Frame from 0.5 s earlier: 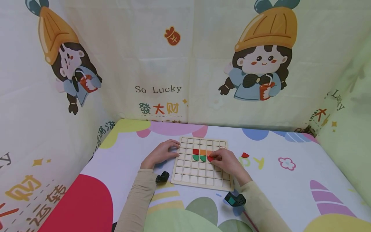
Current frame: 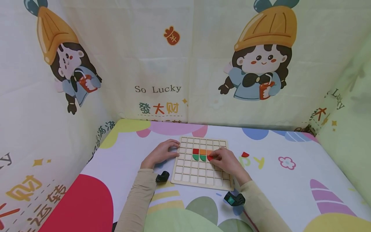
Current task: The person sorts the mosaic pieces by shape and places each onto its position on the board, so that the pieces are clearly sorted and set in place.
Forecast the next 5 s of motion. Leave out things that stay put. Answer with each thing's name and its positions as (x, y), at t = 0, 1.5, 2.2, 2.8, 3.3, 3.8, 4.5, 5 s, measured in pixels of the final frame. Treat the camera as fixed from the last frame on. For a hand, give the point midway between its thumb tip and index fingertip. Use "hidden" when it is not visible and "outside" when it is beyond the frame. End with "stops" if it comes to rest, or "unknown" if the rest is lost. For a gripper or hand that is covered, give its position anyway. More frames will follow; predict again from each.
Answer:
red quarter-circle mosaic piece: (245, 155) (245, 155) (246, 154) (245, 155) (242, 156) (240, 155) (238, 156) (236, 155)
right hand: (210, 160) (210, 161) (239, 155) (249, 158) (243, 158) (242, 158) (240, 158) (238, 157)

